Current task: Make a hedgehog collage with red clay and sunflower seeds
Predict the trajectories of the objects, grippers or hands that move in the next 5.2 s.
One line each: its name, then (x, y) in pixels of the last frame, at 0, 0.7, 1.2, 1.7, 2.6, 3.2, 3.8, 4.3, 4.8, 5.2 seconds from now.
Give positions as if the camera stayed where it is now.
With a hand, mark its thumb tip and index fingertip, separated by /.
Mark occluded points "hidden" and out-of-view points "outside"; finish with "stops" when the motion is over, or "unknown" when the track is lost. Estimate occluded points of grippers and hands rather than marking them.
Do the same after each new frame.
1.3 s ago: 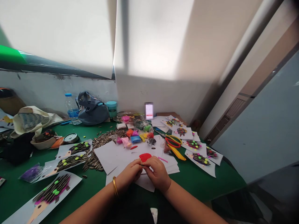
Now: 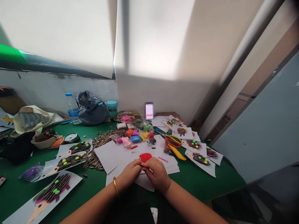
left hand: (143, 169)/(144, 169) (143, 169)/(144, 169) (143, 169)/(143, 169) (143, 169)/(144, 170) (144, 168)/(144, 170) (146, 162)/(142, 169) stops
right hand: (144, 168)/(141, 167) (144, 168)/(141, 167) (144, 167)/(141, 167) (144, 167)/(142, 166) (144, 167)/(142, 166) (197, 139)/(196, 135) (195, 132)/(195, 131) (195, 132)/(192, 130) (146, 163)/(140, 160) (149, 165)/(146, 166)

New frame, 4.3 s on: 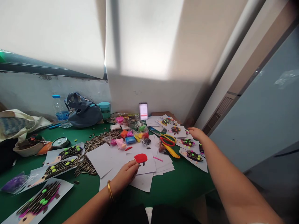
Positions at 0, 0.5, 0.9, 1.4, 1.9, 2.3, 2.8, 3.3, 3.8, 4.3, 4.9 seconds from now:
white card with red clay hedgehog: (141, 159) (141, 159) (141, 159) (141, 159) (141, 159) (139, 160) (139, 161) (139, 163) (138, 163) (138, 165) (135, 168)
striped sunflower seed: hidden hidden (140, 165) (140, 164) (147, 157) (146, 158) (147, 159) (147, 159) (147, 158) (145, 159) (137, 161)
left hand: (141, 164)/(136, 171) (141, 162)/(138, 170) (141, 164)/(138, 171) (140, 163)/(141, 169) (131, 164)/(133, 161) (130, 169)/(129, 160) (130, 172)/(129, 164) (131, 172)/(128, 162) (130, 174)/(128, 164) (132, 174)/(129, 166) (131, 177)/(129, 166)
right hand: (188, 130)/(185, 129) (140, 164)/(134, 162) (143, 167)/(140, 168) (144, 166)/(141, 167) (150, 158)/(148, 158) (149, 159)/(146, 159) (150, 161)/(147, 161) (152, 160)/(149, 161) (150, 159)/(147, 159) (148, 159)/(147, 162) (141, 159)/(139, 161)

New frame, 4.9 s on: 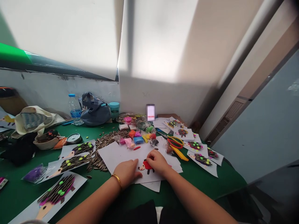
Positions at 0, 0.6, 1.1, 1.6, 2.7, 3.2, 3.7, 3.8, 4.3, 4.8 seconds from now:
left hand: (140, 175)/(137, 165) (140, 175)/(138, 164) (141, 175)/(138, 164) (141, 175)/(138, 164) (135, 174)/(134, 172) (143, 166)/(143, 168) unknown
right hand: (149, 158)/(148, 160) (149, 160)/(148, 162) (148, 160)/(147, 162) (147, 160)/(146, 161) (153, 158)/(149, 158) (144, 166)/(143, 167) (149, 161)/(148, 163) (149, 161)/(148, 163) (149, 161)/(148, 163) (154, 156)/(151, 158)

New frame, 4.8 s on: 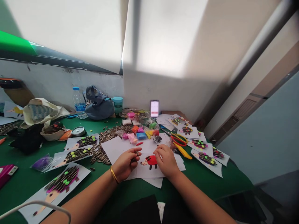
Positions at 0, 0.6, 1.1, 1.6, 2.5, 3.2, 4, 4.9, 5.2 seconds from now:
left hand: (138, 156)/(141, 149) (147, 156)/(143, 158) (142, 151)/(138, 153) (141, 150)/(138, 152) (140, 150)/(138, 151) (133, 145)/(142, 147) (134, 147)/(136, 150) (143, 153)/(142, 156) (142, 152)/(142, 155)
right hand: (156, 152)/(154, 154) (148, 158)/(146, 159) (153, 159)/(151, 160) (152, 159)/(151, 160) (153, 161)/(152, 162) (145, 160)/(142, 157) (154, 159)/(152, 162) (154, 161)/(152, 162) (154, 162)/(152, 163)

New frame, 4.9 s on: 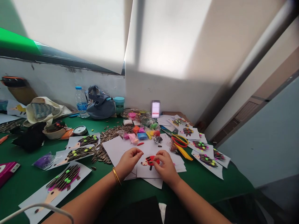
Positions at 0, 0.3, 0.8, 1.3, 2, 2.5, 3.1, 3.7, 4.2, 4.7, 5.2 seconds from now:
striped sunflower seed: hidden hidden hidden hidden hidden hidden (143, 155) (151, 151) (150, 154) (150, 156) hidden
left hand: (144, 153)/(143, 156) (143, 152)/(143, 155) (143, 152)/(143, 155) (144, 151)/(143, 154) (135, 147)/(141, 147) (138, 149)/(143, 148) (145, 153)/(143, 157) (143, 151)/(143, 153) (139, 149)/(139, 149) (141, 152)/(140, 152) (141, 151)/(140, 152)
right hand: (155, 161)/(153, 162) (154, 162)/(153, 163) (155, 163)/(153, 165) (154, 163)/(152, 164) (150, 158)/(147, 156) (145, 159)/(142, 159) (147, 154)/(143, 154) (153, 151)/(152, 152) (153, 152)/(150, 153) (152, 154)/(150, 155) (151, 154)/(149, 157)

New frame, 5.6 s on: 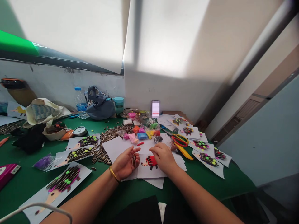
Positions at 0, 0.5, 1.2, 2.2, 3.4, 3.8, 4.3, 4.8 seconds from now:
striped sunflower seed: hidden hidden hidden hidden hidden (144, 153) (147, 154) (155, 157)
left hand: (135, 147)/(140, 148) (133, 145)/(143, 147) (147, 154)/(143, 159) (142, 151)/(142, 155) (131, 143)/(142, 145) (145, 154)/(143, 157) (147, 153)/(147, 157) (142, 150)/(142, 152)
right hand: (154, 151)/(149, 151) (142, 158)/(139, 157) (149, 155)/(148, 156) (154, 155)/(152, 156) (138, 165)/(136, 162) (147, 152)/(143, 152) (151, 153)/(149, 154) (157, 157)/(155, 159)

